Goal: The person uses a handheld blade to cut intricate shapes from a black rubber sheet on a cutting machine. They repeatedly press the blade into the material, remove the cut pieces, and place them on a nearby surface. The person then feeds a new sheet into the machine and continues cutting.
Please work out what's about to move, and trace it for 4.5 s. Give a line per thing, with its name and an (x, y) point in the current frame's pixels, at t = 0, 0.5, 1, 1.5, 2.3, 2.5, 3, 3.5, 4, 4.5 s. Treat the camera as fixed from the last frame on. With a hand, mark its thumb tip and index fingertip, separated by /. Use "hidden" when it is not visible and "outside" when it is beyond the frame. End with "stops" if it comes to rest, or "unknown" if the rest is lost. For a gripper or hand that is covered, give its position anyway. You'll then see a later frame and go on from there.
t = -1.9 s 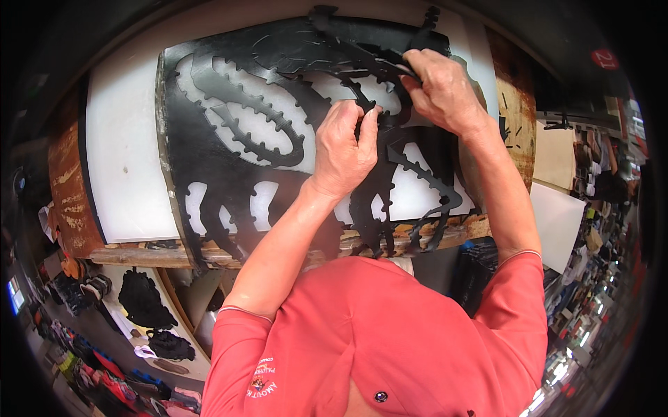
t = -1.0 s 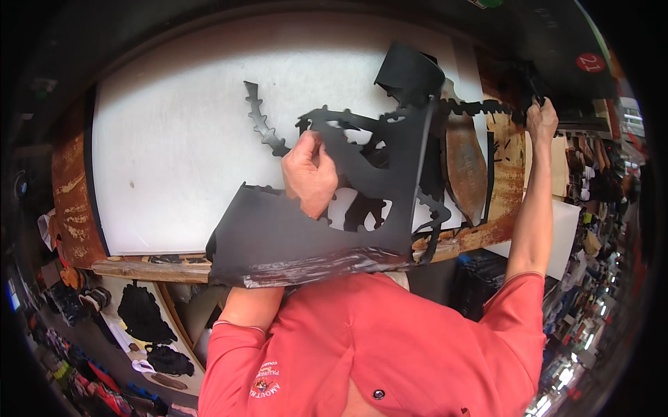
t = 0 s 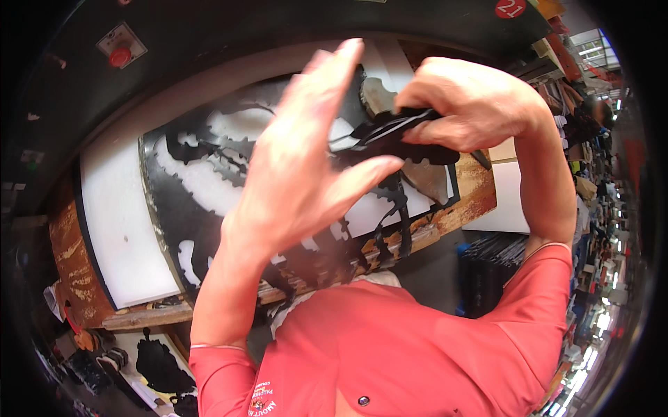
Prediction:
bunch of black rubber sole cutouts: (402, 136) (324, 120) (305, 120) (291, 125) (162, 259) (134, 345) outside (193, 416) hidden hidden
black rubber sheet with cut-out holes: (245, 188) (245, 188) (245, 188) (245, 188) (245, 188) (245, 188) (245, 188) (245, 188) (245, 188) (204, 239)
left hand: (367, 158)/(345, 69) (317, 153)/(325, 136) (311, 159)/(311, 134) (305, 153)/(304, 133) (186, 268)/(176, 256) (147, 342)/(139, 335) outside (190, 416)/(192, 415) (193, 414)/outside (135, 276)/(129, 261)
right hand: (418, 139)/(427, 125) (371, 165)/(316, 72) (340, 72)/(328, 57) (296, 103)/(293, 57) (218, 147)/(206, 128) (244, 147)/(233, 132) (272, 108)/(268, 96) (288, 96)/(283, 84) (284, 123)/(280, 114) (240, 174)/(227, 168)

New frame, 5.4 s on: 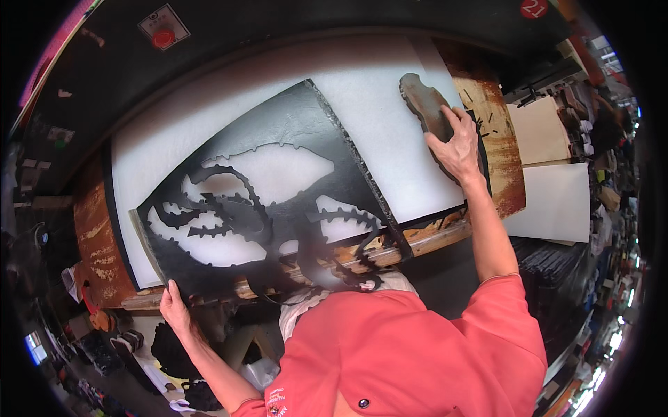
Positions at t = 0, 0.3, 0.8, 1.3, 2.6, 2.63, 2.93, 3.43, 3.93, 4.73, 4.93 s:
black rubber sheet with cut-out holes: (266, 203) (263, 204) (284, 221) (304, 229) outside outside outside (398, 356) stops
left hand: (168, 278)/(179, 283) (151, 249)/(161, 257) (155, 208)/(165, 200) (181, 226)/(200, 203) outside outside outside (450, 352)/(444, 347) (485, 346)/(484, 341) (560, 351)/(559, 349) (564, 351)/(561, 350)
right hand: (426, 138)/(439, 108) (360, 179)/(371, 160) (369, 270)/(371, 266) (383, 347)/(386, 344) outside outside outside (397, 409)/(393, 408) (430, 393)/(426, 392) (550, 363)/(551, 365) (553, 359)/(553, 360)

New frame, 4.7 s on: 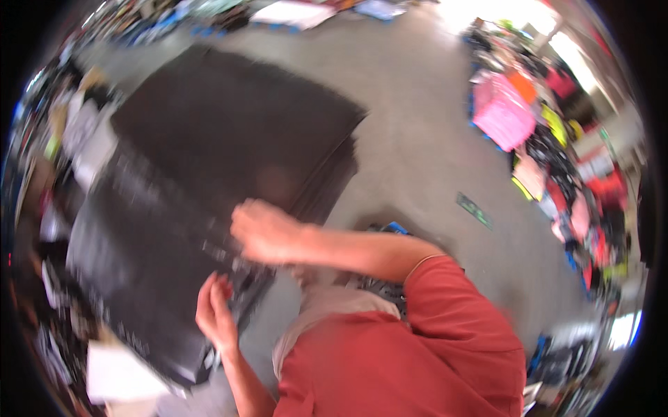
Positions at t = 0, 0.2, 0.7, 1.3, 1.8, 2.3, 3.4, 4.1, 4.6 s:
full black rubber sheet: (240, 141) (240, 141) (230, 125) (263, 86) (375, 63) (416, 103) (181, 379) outside outside
left hand: (214, 285)/(214, 273) (201, 252)/(206, 243) (218, 201)/(219, 193) (239, 194)/(224, 174) (344, 170)/(301, 128) (335, 178)/(296, 134) outside outside unknown
right hand: (248, 250)/(248, 235) (236, 252)/(238, 238) (244, 216)/(240, 191) (319, 54)/(320, 58) (470, 32)/(458, 24) (396, 41)/(377, 34) outside/(135, 415) unknown

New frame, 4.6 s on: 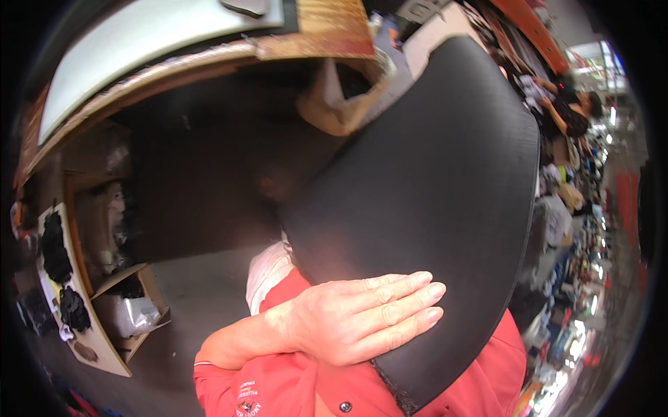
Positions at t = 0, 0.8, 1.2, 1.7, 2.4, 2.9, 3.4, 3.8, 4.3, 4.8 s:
sole-shaped metal cutting die: (245, 6) (245, 6) (245, 6) (245, 6) outside outside outside stops
full black rubber sheet: (423, 214) (130, 8) (157, 41) (153, 42) (164, 61) (169, 69) (165, 47) (170, 36) (178, 32) (174, 29)
left hand: (401, 312)/(421, 301) (88, 102)/(91, 105) (93, 86)/(100, 98) (89, 72)/(93, 81) (85, 96)/(76, 94) (78, 104)/(79, 114) (86, 96)/(87, 105) (110, 39)/(107, 48) (120, 23)/(117, 22) (123, 47)/(117, 38)

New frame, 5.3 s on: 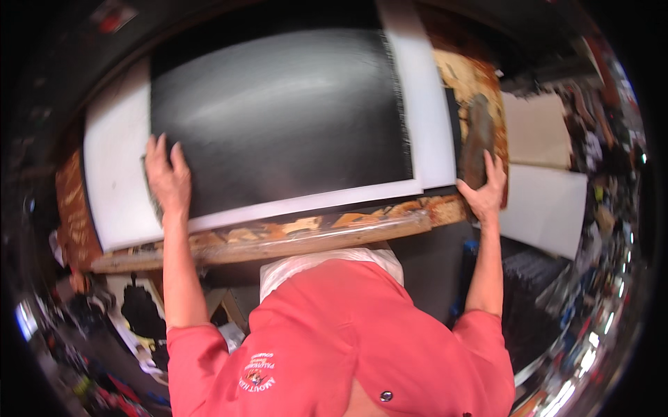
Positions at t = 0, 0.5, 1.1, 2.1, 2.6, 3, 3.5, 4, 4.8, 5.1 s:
sole-shaped metal cutting die: (478, 146) (297, 129) (152, 126) (157, 161) hidden hidden hidden (173, 202) (190, 214) (213, 218)
wooden sliding tray with white cutting board: (277, 146) (277, 146) (277, 146) (266, 143) (244, 124) (240, 134) (222, 148) (205, 223) stops
left hand: (174, 147)/(162, 136) (168, 158)/(160, 137) (158, 166)/(148, 141) (212, 223)/(208, 231) (188, 166)/(184, 179) (185, 164)/(182, 175) (197, 188)/(194, 198) (167, 231)/(157, 215) (213, 228)/(194, 210) (214, 229)/(198, 212)
right hand: (462, 182)/(487, 152) (334, 183)/(354, 115) (185, 167)/(184, 119) (203, 152)/(203, 119) (341, 117)/(346, 119) (321, 133)/(324, 133) (334, 144)/(337, 144) (184, 220)/(180, 176) (205, 234)/(213, 174) (232, 245)/(240, 174)

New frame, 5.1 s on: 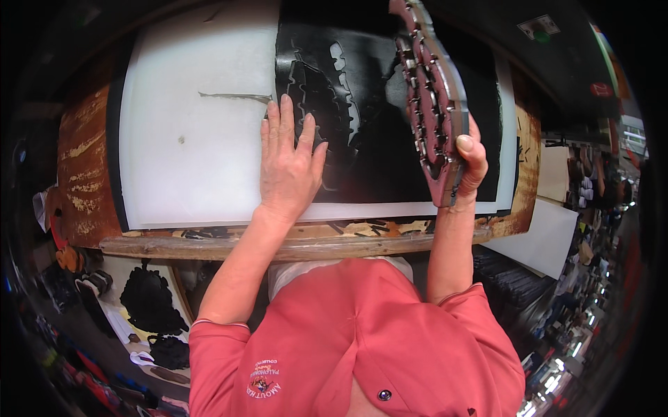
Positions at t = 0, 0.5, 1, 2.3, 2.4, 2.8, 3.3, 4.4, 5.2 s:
sole-shaped metal cutting die: (433, 102) (404, 103) (392, 100) hidden hidden hidden (389, 121) (407, 111) (484, 132)
wooden sliding tray with white cutting board: (308, 136) (308, 136) (308, 136) (393, 176) (392, 178) (387, 174) (350, 166) (334, 148) (334, 148)
left hand: (320, 147)/(310, 119) (346, 158)/(348, 124) (342, 155)/(343, 127) (347, 193)/(331, 208) (346, 192)/(330, 208) (345, 190)/(327, 204) (329, 208)/(317, 222) (385, 139)/(371, 100) (359, 130)/(345, 138)
right hand: (465, 134)/(437, 82) (386, 146)/(413, 95) (377, 149)/(398, 99) (471, 189)/(473, 192) (471, 188)/(472, 191) (469, 188)/(469, 188) (449, 189)/(449, 188) (405, 139)/(414, 90) (501, 141)/(484, 102)

